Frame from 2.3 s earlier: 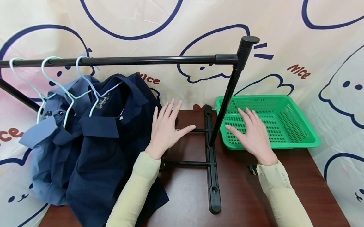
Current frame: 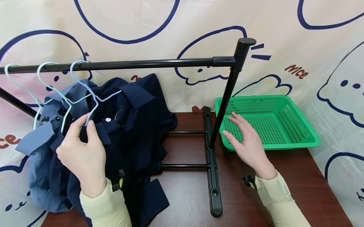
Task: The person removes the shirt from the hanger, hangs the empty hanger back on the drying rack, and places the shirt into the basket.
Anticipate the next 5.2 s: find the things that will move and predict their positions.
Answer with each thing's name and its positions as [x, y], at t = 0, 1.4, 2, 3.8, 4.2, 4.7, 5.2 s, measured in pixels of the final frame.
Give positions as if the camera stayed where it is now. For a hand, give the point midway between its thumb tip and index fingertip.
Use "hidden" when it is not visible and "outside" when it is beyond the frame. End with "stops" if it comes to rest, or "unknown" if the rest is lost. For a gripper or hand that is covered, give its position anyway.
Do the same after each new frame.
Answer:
navy collared shirt: [130, 145] [142, 146] [156, 153] [211, 150] [208, 163] [203, 171] [200, 172]
periwinkle blue hanger: [100, 104] [118, 107] [147, 122] [243, 95] [215, 119] [205, 134] [206, 133]
left hand: [84, 116] [93, 110] [120, 121] [153, 118] [168, 126] [174, 136] [177, 136]
right hand: [223, 125] [234, 114] [234, 116] unknown

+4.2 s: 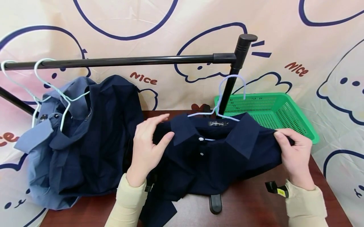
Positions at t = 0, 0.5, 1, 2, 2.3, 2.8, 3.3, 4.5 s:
navy collared shirt: [208, 161] [202, 169] [199, 170] [200, 172] [201, 171] [202, 167] [205, 165] [206, 169]
periwinkle blue hanger: [215, 117] [204, 132] [206, 131] [221, 134] [225, 134] [242, 128] [251, 127] [254, 119]
left hand: [168, 124] [174, 134] [176, 134] [194, 136] [195, 137] [176, 131] [162, 131] [200, 154]
right hand: [270, 132] [247, 137] [233, 134] [222, 135] [226, 136] [243, 130] [255, 129] [259, 120]

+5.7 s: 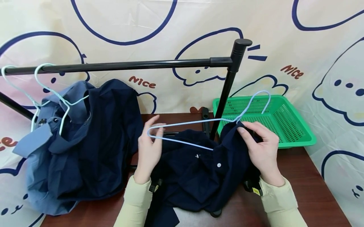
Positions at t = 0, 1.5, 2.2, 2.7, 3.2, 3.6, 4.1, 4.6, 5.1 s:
navy collared shirt: [199, 173] [198, 177] [195, 176] [196, 176] [196, 175] [197, 174] [197, 174] [194, 176] [192, 175]
periwinkle blue hanger: [232, 125] [190, 142] [188, 145] [180, 146] [168, 146] [157, 144] [145, 140] [137, 138] [135, 131]
left hand: [158, 122] [187, 129] [188, 135] [177, 132] [165, 129] [154, 125] [139, 121] [129, 119] [127, 114]
right hand: [236, 126] [201, 141] [197, 146] [203, 145] [215, 141] [219, 139] [220, 139] [201, 155] [195, 158]

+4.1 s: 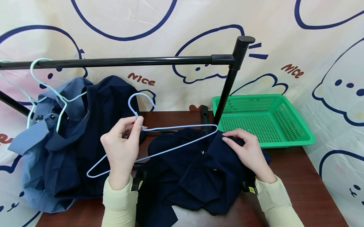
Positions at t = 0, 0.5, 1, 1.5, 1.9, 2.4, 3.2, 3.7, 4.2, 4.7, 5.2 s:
periwinkle blue hanger: [143, 139] [135, 136] [133, 129] [131, 123] [129, 121] [127, 121] [115, 105] [112, 92] [115, 98] [119, 101] [120, 102]
left hand: [138, 119] [128, 117] [125, 112] [121, 108] [118, 107] [116, 107] [101, 87] [95, 73] [102, 79] [107, 84] [102, 84]
right hand: [220, 138] [200, 154] [194, 157] [196, 128] [194, 100] [175, 66] [170, 57] stops

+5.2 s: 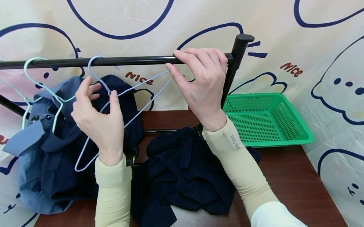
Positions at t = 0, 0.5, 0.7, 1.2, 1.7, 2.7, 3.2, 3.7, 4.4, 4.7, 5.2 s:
left hand: [99, 83] [102, 85] [109, 88] [134, 101] [152, 115] [164, 134] [177, 160] [181, 170] [181, 171] [183, 167] [183, 165]
right hand: [167, 56] [167, 56] [167, 56] [168, 57] [169, 59] [198, 104] [196, 146] [200, 173] [201, 174] [199, 171] [201, 168]

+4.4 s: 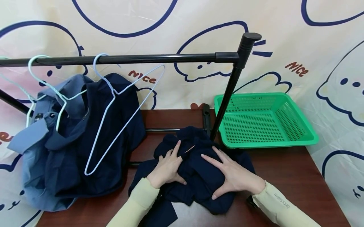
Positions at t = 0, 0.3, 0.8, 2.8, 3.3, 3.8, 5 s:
navy collared shirt: [193, 172] [195, 172] [194, 171] [315, 89] [304, 91] [270, 106] [259, 119]
left hand: [183, 170] [185, 166] [185, 164] [286, 89] [275, 92] [255, 113] [244, 121]

